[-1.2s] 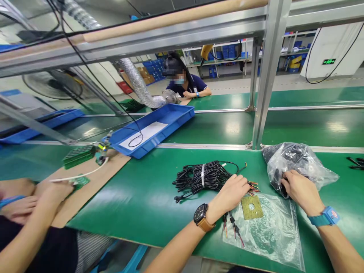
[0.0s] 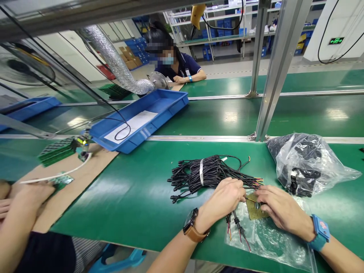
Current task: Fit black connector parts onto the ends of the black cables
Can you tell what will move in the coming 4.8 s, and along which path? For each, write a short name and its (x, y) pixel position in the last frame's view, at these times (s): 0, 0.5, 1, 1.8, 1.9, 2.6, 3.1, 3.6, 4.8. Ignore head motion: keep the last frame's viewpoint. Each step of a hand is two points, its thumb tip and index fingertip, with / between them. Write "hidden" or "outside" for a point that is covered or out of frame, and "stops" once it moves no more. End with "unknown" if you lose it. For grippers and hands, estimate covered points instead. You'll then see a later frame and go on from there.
black cable with coloured wire ends: (248, 199) (249, 197) (246, 196) (248, 196) (247, 196) (256, 197) (256, 193) (257, 195) (251, 192)
small black connector: (255, 196) (253, 195) hidden hidden hidden (264, 188) (263, 192) (261, 193) (255, 192)
left hand: (246, 197)/(241, 202) (247, 198)/(245, 199) (244, 195)/(242, 199) (243, 192)/(242, 199) (244, 192)/(243, 199) (256, 198)/(258, 200) (255, 194)/(257, 198) (255, 194)/(256, 199) (250, 190)/(249, 194)
right hand: (262, 207)/(257, 205) (262, 207)/(258, 208) (256, 213)/(252, 211) (259, 209)/(255, 211) (258, 211)/(255, 213) (266, 190)/(259, 184) (265, 193)/(259, 192) (263, 196)/(259, 194) (258, 196)/(256, 195)

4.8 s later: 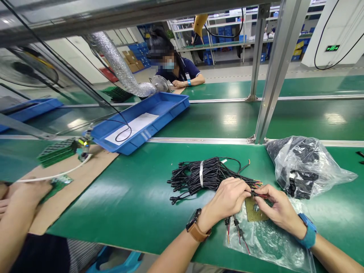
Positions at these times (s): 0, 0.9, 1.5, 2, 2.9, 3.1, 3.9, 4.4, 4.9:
black cable with coloured wire ends: hidden hidden hidden hidden (251, 198) (250, 202) (249, 198) (253, 195) (260, 202)
small black connector: hidden hidden hidden hidden hidden hidden (254, 197) (272, 186) (263, 195)
left hand: (249, 192)/(248, 195) (247, 190)/(247, 196) (246, 189)/(247, 195) (245, 189)/(246, 195) (248, 199)/(246, 201) (247, 203)/(244, 205) (244, 198)/(242, 202) (248, 196)/(249, 196) (259, 205)/(261, 207)
right hand: (257, 198)/(255, 197) (255, 197)/(252, 196) (255, 197)/(251, 195) (277, 187)/(274, 188) (289, 180)/(291, 184) (290, 178)/(291, 180) (260, 209)/(259, 211) (272, 186)/(269, 189) (264, 198)/(258, 193)

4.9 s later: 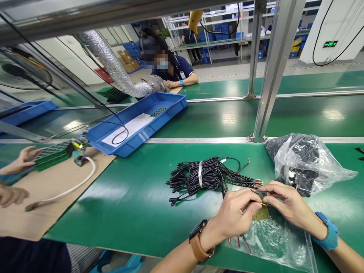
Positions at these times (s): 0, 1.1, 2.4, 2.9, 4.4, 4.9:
black cable with coloured wire ends: (260, 202) (258, 197) (252, 196) (254, 195) (251, 197) (251, 197)
small black connector: (263, 194) (260, 196) (255, 197) (257, 196) (255, 198) (255, 198)
left hand: (259, 204)/(261, 207) (255, 199)/(254, 205) (249, 197)/(250, 204) (251, 194)/(253, 200) (249, 197)/(252, 201) (249, 197)/(250, 203)
right hand: (265, 197)/(258, 193) (264, 200)/(253, 191) (260, 201)/(251, 198) (261, 200)/(258, 200) (259, 202)/(257, 202) (274, 193)/(273, 192)

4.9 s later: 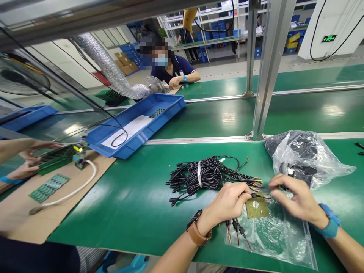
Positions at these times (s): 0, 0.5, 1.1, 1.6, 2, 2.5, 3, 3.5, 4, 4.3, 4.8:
black cable with coloured wire ends: hidden (249, 188) (252, 197) (251, 196) (250, 195) (258, 202) (257, 193) (256, 195) (253, 195) (251, 195) (251, 194)
small black connector: hidden hidden (289, 171) (256, 196) (255, 195) (264, 184) (261, 191) (259, 193) (256, 195) stops
left hand: (248, 195)/(249, 201) (246, 189)/(248, 193) (248, 196)/(247, 198) (243, 196)/(244, 200) (243, 195)/(244, 199) (258, 203)/(260, 200) (254, 193)/(257, 197) (255, 196)/(257, 194) (251, 194)/(252, 200) (249, 194)/(249, 201) (248, 193)/(250, 200)
right hand: (272, 190)/(271, 189) (286, 173)/(288, 175) (289, 170)/(287, 168) (261, 204)/(259, 205) (259, 200)/(260, 204) (265, 185)/(260, 182) (263, 191)/(256, 191) (261, 194)/(256, 192) (260, 197)/(256, 199) (258, 198)/(253, 200) (257, 197)/(251, 199)

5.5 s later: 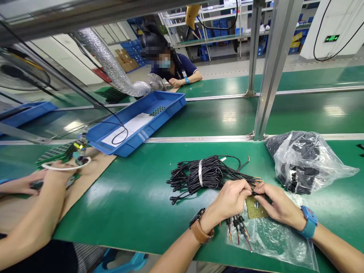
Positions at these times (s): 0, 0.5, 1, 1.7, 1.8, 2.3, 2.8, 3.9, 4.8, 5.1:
black cable with coloured wire ends: hidden hidden hidden hidden hidden (250, 183) (249, 189) (249, 198) (245, 195) (246, 194)
left hand: (247, 191)/(248, 197) (248, 193)/(248, 199) (249, 191)/(250, 196) (247, 190)/(249, 197) (247, 192)/(249, 197) (246, 185)/(253, 184) (247, 186)/(250, 190) (246, 195)/(243, 202) (240, 192)/(241, 199) (241, 192)/(241, 198)
right hand: (257, 197)/(255, 197) (257, 197)/(255, 198) (255, 196)/(254, 196) (277, 184)/(276, 188) (290, 172)/(294, 185) (291, 173)/(290, 174) (288, 172)/(290, 174) (286, 183)/(286, 181) (261, 212)/(255, 208) (262, 211)/(255, 206)

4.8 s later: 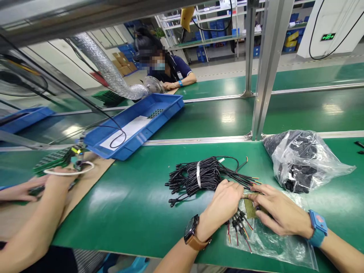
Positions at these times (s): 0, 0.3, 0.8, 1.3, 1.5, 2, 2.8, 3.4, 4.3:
black cable with coloured wire ends: (243, 196) (244, 195) (248, 198) (254, 198) (255, 194) (254, 193) (249, 189) stops
small black connector: hidden hidden (268, 189) (261, 186) (259, 190) (259, 193) (257, 190) (253, 193) (252, 192)
left hand: (238, 193)/(239, 200) (240, 193)/(240, 198) (244, 197)/(244, 197) (255, 199)/(257, 200) (253, 194)/(256, 196) (252, 193)/(254, 197) (246, 191)/(247, 192) (249, 192)/(249, 197) (249, 191)/(249, 196)
right hand: (260, 213)/(253, 208) (260, 212)/(253, 207) (268, 192)/(266, 192) (264, 186)/(259, 186) (262, 191)/(257, 190) (262, 194)/(256, 194) (260, 194)/(256, 191) (258, 197)/(255, 197) (258, 196)/(254, 196)

